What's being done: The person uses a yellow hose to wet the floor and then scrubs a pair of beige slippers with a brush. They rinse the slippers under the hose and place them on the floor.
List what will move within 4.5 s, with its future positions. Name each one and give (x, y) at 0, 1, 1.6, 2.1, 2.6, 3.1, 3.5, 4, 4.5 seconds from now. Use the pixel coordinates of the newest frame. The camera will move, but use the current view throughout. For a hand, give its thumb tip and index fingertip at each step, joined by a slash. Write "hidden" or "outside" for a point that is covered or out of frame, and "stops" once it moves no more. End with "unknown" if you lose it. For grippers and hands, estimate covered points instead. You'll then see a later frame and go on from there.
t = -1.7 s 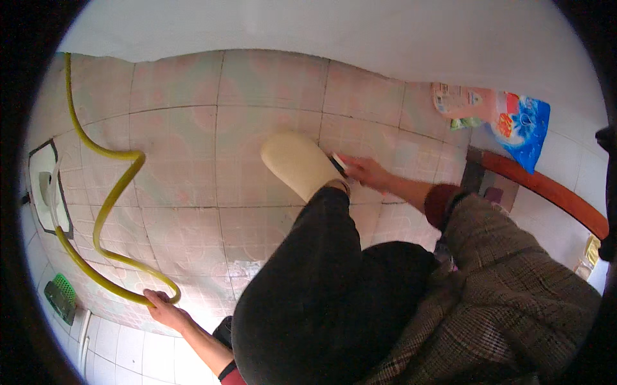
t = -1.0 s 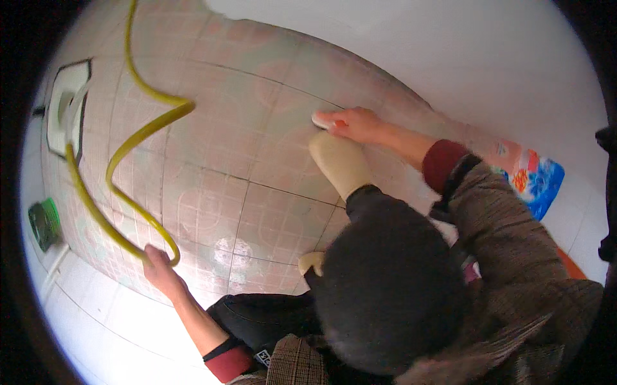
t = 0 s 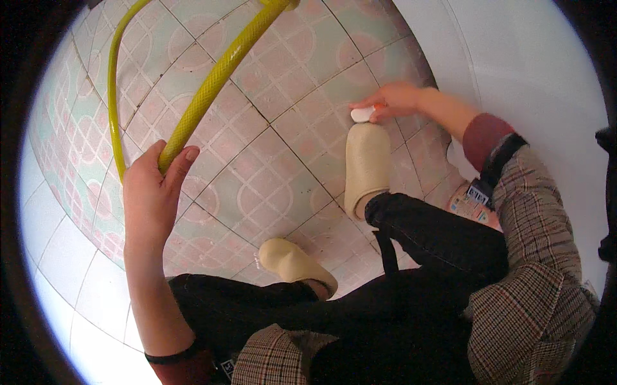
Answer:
yellow hose: (204, 98) (183, 128) (183, 116) (212, 82) (270, 133) (265, 126) (259, 117) (267, 120) (285, 114)
white and orange scrub brush: (365, 114) (354, 168) (358, 149) (400, 173) (357, 140) (384, 119) (379, 146) (378, 169) (404, 142)
left hand: (195, 146)/(173, 170) (203, 138)/(180, 158) (217, 114)/(181, 129) (229, 99)/(197, 120) (265, 154)/(223, 162) (253, 154)/(214, 164) (243, 148)/(206, 163) (249, 156)/(212, 170) (266, 145)/(223, 160)
right hand: (369, 125)/(350, 112) (365, 176)/(356, 171) (374, 156)/(354, 146) (411, 180)/(389, 163) (372, 155)/(360, 134) (384, 140)/(385, 115) (377, 146)/(375, 119) (383, 166)/(375, 140) (403, 156)/(410, 141)

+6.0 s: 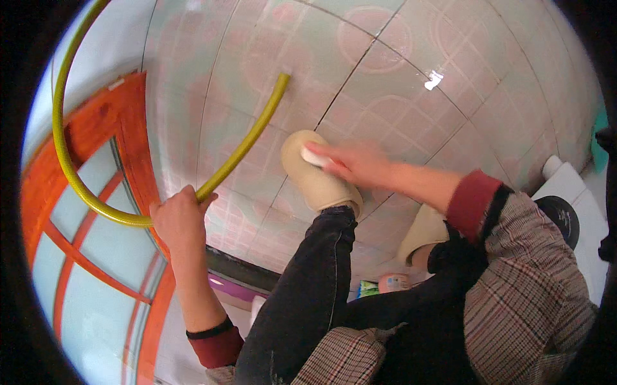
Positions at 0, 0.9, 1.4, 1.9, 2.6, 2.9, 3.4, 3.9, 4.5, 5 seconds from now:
yellow hose: (106, 210) (138, 158) (134, 177) (130, 198) (116, 199) (113, 195) (119, 190) (137, 227) (118, 189) (110, 194)
white and orange scrub brush: (318, 157) (310, 149) (291, 170) (290, 137) (367, 178) (359, 174) (313, 187) (307, 143) (320, 141) (322, 187)
left hand: (212, 196)/(190, 207) (236, 159)/(214, 158) (226, 174)/(206, 175) (231, 190)/(209, 193) (221, 191)/(200, 194) (217, 190)/(196, 190) (221, 183)/(199, 186) (211, 215)/(199, 217) (171, 174)/(173, 177) (170, 165)/(172, 168)
right hand: (327, 167)/(307, 145) (292, 174)/(293, 170) (302, 173)/(283, 173) (301, 144)/(288, 132) (369, 192)/(363, 160) (359, 187)/(349, 153) (329, 196)/(315, 190) (319, 149)/(297, 143) (310, 178)/(305, 170) (340, 189)/(323, 181)

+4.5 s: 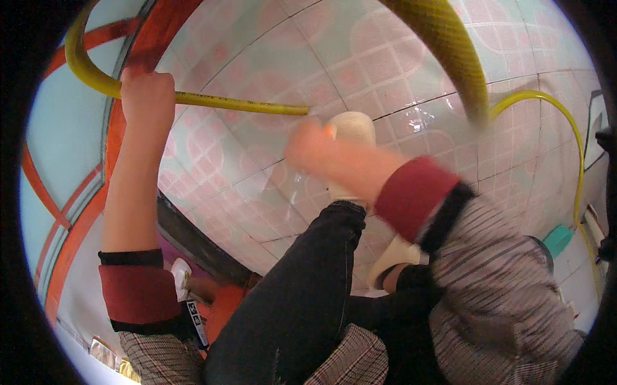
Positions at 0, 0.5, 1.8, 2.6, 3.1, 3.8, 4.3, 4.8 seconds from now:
yellow hose: (92, 75) (81, 76) (276, 12) (261, 32) outside outside (287, 70) (289, 137)
white and orange scrub brush: (328, 131) (315, 177) (356, 140) (325, 119) (323, 166) (517, 104) (538, 137) hidden
left hand: (157, 87)/(158, 92) (164, 75)/(164, 80) (200, 61)/(192, 62) (188, 76)/(187, 81) (196, 81)/(196, 81) (219, 116)/(203, 124) (135, 175)/(146, 181) (181, 224)/(200, 222)
right hand: (301, 163)/(297, 152) (334, 188)/(317, 172) (364, 172)/(365, 145) (341, 151)/(330, 126) (335, 173)/(334, 159) (522, 123)/(519, 116) (540, 153)/(539, 141) unknown

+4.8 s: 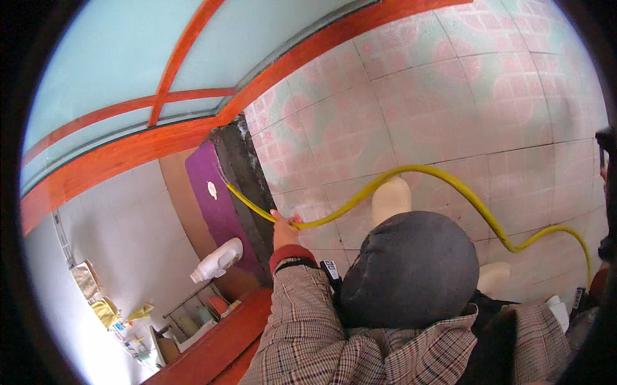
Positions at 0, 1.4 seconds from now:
yellow hose: (419, 168) (392, 208)
left hand: (269, 211)/(292, 218) (259, 179)/(273, 191)

